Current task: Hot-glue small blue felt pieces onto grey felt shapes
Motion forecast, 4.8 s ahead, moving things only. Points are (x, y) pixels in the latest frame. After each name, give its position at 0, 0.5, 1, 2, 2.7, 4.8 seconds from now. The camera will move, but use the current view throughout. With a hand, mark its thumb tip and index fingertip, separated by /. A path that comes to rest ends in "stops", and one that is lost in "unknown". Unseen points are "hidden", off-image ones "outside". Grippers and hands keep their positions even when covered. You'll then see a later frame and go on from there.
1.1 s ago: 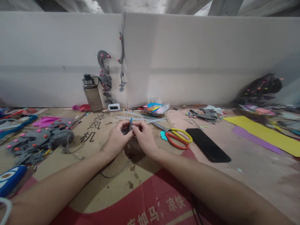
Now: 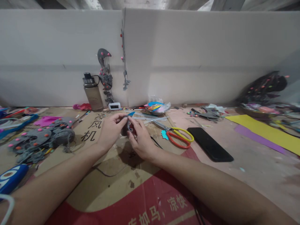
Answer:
grey felt shape with blue felt tip and string: (128, 124) (128, 123) (129, 123) (108, 108) (114, 114) (114, 113)
blue hot glue gun: hidden hidden hidden (134, 128) (137, 113) (135, 117)
left hand: (129, 118)/(131, 116) (129, 118)/(129, 116) (130, 119)/(129, 117) (106, 103)/(105, 103) (114, 111)/(113, 110) (115, 110)/(114, 111)
right hand: (130, 131)/(127, 116) (130, 130)/(126, 118) (132, 127)/(127, 120) (138, 133)/(141, 133) (134, 123)/(133, 118) (131, 125)/(132, 125)

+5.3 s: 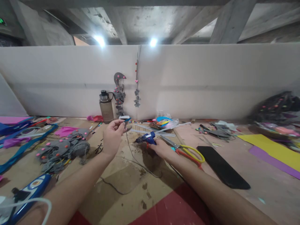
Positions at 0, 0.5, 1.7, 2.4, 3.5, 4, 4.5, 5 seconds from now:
grey felt shape with blue felt tip and string: (124, 124) (135, 129) (137, 131) (138, 133) (137, 133) (135, 133) (135, 135) (137, 134)
left hand: (126, 123)/(125, 121) (134, 134)/(135, 128) (137, 129)/(136, 129) (138, 130)/(137, 129) (136, 129)/(137, 128) (134, 129)/(137, 127) (135, 129)/(137, 128) (139, 132)/(139, 132)
right hand: (149, 145)/(150, 147) (132, 132)/(134, 130) (143, 129)/(142, 130) (144, 129)/(143, 131) (142, 129)/(141, 132) (139, 130)/(141, 133) (139, 132)/(141, 135) (138, 133)/(140, 130)

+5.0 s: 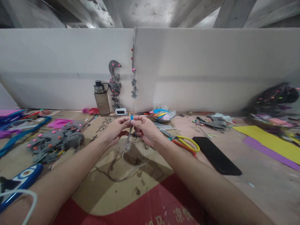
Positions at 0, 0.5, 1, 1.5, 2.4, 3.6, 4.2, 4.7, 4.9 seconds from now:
grey felt shape with blue felt tip and string: (131, 123) (134, 125) (122, 119) (109, 112) (130, 121) (123, 126) stops
blue hot glue gun: (139, 133) (139, 133) (139, 133) (139, 133) hidden (147, 122) (137, 120) (136, 122) (135, 122)
left hand: (133, 121)/(134, 121) (135, 123)/(137, 120) (123, 114)/(120, 114) (107, 105)/(105, 104) (133, 118)/(133, 118) (126, 120)/(124, 124) stops
right hand: (131, 121)/(135, 119) (134, 120)/(138, 116) (129, 128)/(129, 128) (124, 140)/(124, 146) (135, 119)/(134, 121) (147, 129)/(148, 128) (136, 127)/(135, 121) (135, 129)/(135, 124) (136, 129)/(135, 125)

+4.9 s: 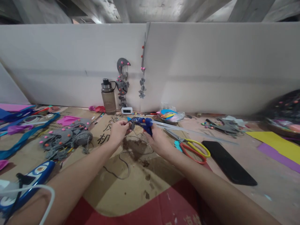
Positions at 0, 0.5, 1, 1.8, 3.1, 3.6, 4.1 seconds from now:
grey felt shape with blue felt tip and string: (131, 126) (130, 124) (129, 122) (140, 124) (143, 128) stops
blue hot glue gun: (144, 124) (146, 123) (153, 122) hidden hidden hidden hidden
left hand: (133, 122)/(132, 125) (132, 121)/(130, 124) (130, 118)/(129, 121) (142, 124)/(141, 124) (143, 125)/(141, 124) (144, 126)/(142, 126) (143, 128)/(141, 127)
right hand: (145, 131)/(144, 126) (146, 131)/(145, 126) (152, 129)/(151, 129) (144, 126)/(145, 124) (148, 124)/(148, 126) (148, 125)/(148, 128) (147, 126)/(147, 128)

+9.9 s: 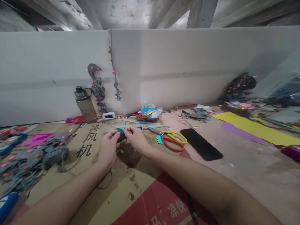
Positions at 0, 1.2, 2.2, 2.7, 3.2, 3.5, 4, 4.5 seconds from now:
left hand: (122, 132)/(120, 131) (120, 132)/(120, 133) (121, 132)/(121, 133) (122, 133)/(122, 133) (127, 137)/(122, 133) (127, 137)/(122, 133) (125, 133)/(122, 131) (125, 133)/(121, 128)

